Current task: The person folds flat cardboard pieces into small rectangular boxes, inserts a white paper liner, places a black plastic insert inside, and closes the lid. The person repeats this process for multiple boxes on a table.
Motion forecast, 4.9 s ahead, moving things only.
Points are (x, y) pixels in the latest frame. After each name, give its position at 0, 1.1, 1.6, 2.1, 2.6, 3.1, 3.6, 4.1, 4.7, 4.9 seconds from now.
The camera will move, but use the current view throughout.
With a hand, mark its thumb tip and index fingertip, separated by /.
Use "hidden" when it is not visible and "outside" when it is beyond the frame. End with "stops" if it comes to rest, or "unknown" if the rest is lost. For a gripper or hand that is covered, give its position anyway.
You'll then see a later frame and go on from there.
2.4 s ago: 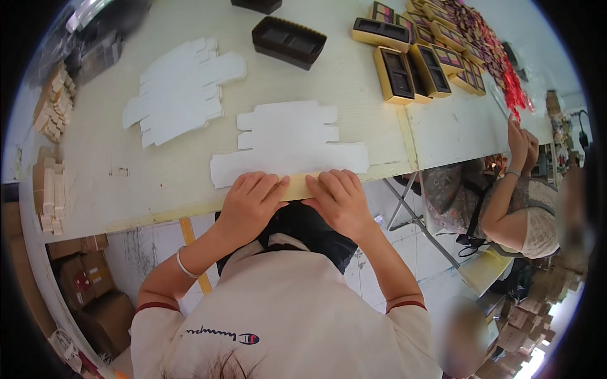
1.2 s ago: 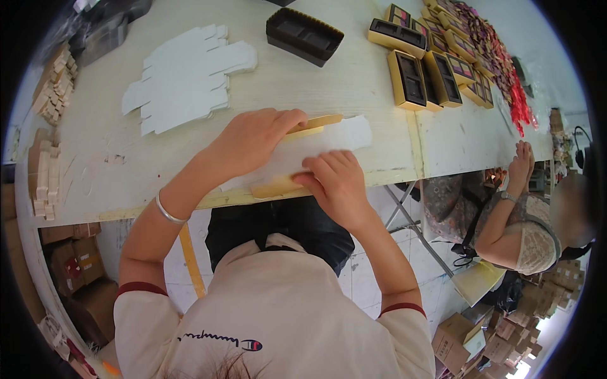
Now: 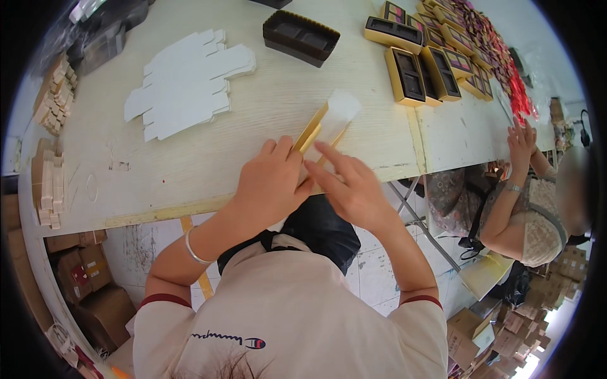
gold and white cardboard box blank: (311, 157) (306, 153) (307, 145) (307, 147) (316, 161) (301, 146) (298, 140) (296, 145) (308, 141) (308, 143)
left hand: (301, 188)/(298, 163) (306, 192)/(302, 187) (302, 184)/(305, 166) (307, 193)/(304, 187) (301, 204)/(289, 191) (282, 191)/(291, 176) (288, 181)/(296, 170) (301, 180)/(298, 176) (298, 169)/(299, 148) (295, 169)/(299, 157)
right hand: (330, 181)/(322, 166) (335, 210)/(314, 184) (311, 187)/(318, 163) (317, 195)/(316, 186) (309, 207)/(299, 187) (307, 207)/(300, 196) (314, 177)/(315, 173) (326, 204)/(312, 188) (313, 173)/(314, 153) (312, 180)/(314, 163)

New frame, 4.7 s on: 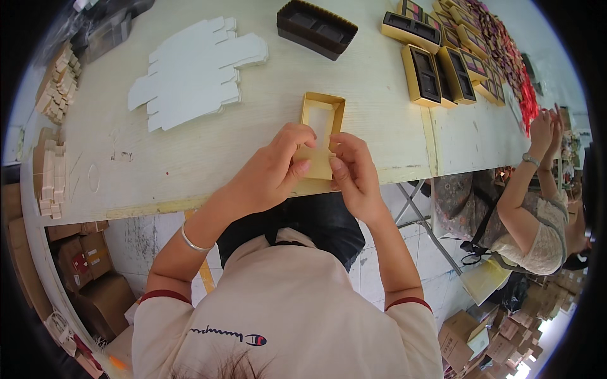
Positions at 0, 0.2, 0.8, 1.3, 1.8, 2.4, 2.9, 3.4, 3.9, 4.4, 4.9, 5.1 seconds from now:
gold and white cardboard box blank: (320, 137) (319, 140) (316, 139) (316, 152) (308, 143) (310, 147) (315, 150) (310, 153) (302, 149) (290, 145) (299, 147) (295, 152)
black plastic insert tray: (318, 25) (318, 25) (318, 25) (318, 25) (316, 25) (346, 66) (315, 148) (310, 151) (302, 147) (290, 143) (299, 145) (295, 150)
left hand: (308, 167)/(310, 145) (305, 167)/(310, 154) (300, 180)/(299, 177) (288, 178)/(296, 158) (287, 168)/(289, 119) (290, 172)/(284, 109) (293, 175)/(290, 123) (291, 178)/(294, 127) (295, 186)/(300, 121) (306, 183)/(319, 133) (290, 168)/(303, 124) (275, 144)/(287, 103)
right hand: (323, 171)/(325, 150) (322, 178)/(325, 161) (321, 182)/(318, 178) (343, 176)/(342, 169) (337, 46)/(338, 41) (399, 66)/(395, 72) (329, 150)/(335, 108) (326, 181)/(319, 136) (332, 181)/(322, 155) (333, 170)/(315, 156) (313, 177)/(316, 159) (310, 181)/(308, 153)

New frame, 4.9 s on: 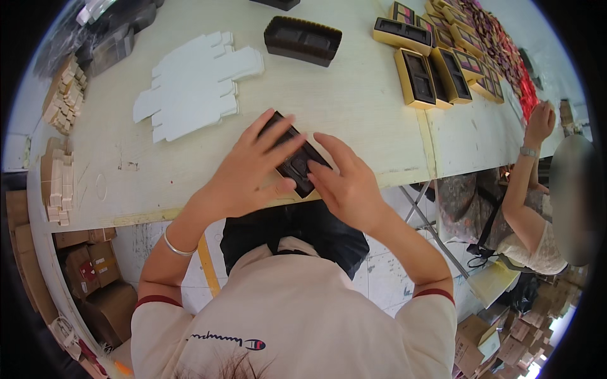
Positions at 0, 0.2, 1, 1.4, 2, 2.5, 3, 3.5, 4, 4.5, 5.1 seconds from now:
gold and white cardboard box blank: (295, 155) (291, 160) (288, 161) (353, 113) (375, 96) (394, 72) stops
black plastic insert tray: (295, 153) (291, 158) (288, 159) (355, 110) (379, 93) (396, 70) (398, 71) stops
gold and white cardboard box blank: (195, 85) (195, 85) (195, 85) (195, 85) (195, 85) (195, 85) (193, 88) (218, 96) (298, 157) (303, 150) (324, 165)
left hand: (287, 176)/(299, 133) (273, 153)/(283, 113) (286, 185)/(284, 132) (292, 182)/(295, 133) (291, 166)/(300, 132) outside (196, 134)/(191, 96) (189, 152)/(192, 142) (298, 194)/(300, 182) (296, 180)/(301, 173) (301, 212)/(298, 170)
right hand: (310, 184)/(312, 166) (307, 188)/(304, 160) (298, 197)/(310, 148) (359, 150)/(364, 119) (372, 129)/(382, 109) (390, 102)/(398, 85) (396, 107)/(400, 93) (390, 133)/(401, 114) (322, 202)/(323, 181) (333, 176)/(333, 176) (343, 221)/(342, 197)

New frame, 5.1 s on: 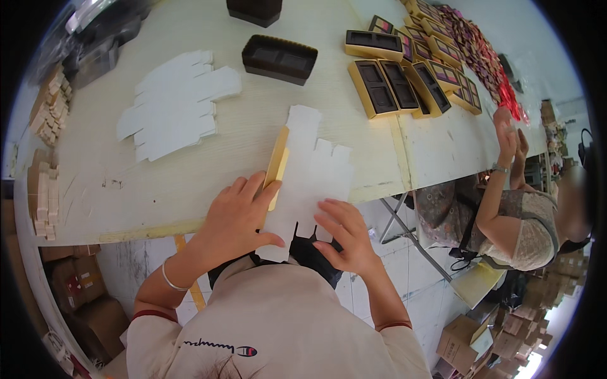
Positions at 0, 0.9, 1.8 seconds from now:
gold and white cardboard box blank: (299, 182) (284, 169) (286, 187)
left hand: (278, 227)/(274, 187) (279, 196)/(279, 179) (256, 172)/(272, 154)
right hand: (320, 235)/(318, 212) (298, 209)/(297, 188) (303, 210)/(301, 209)

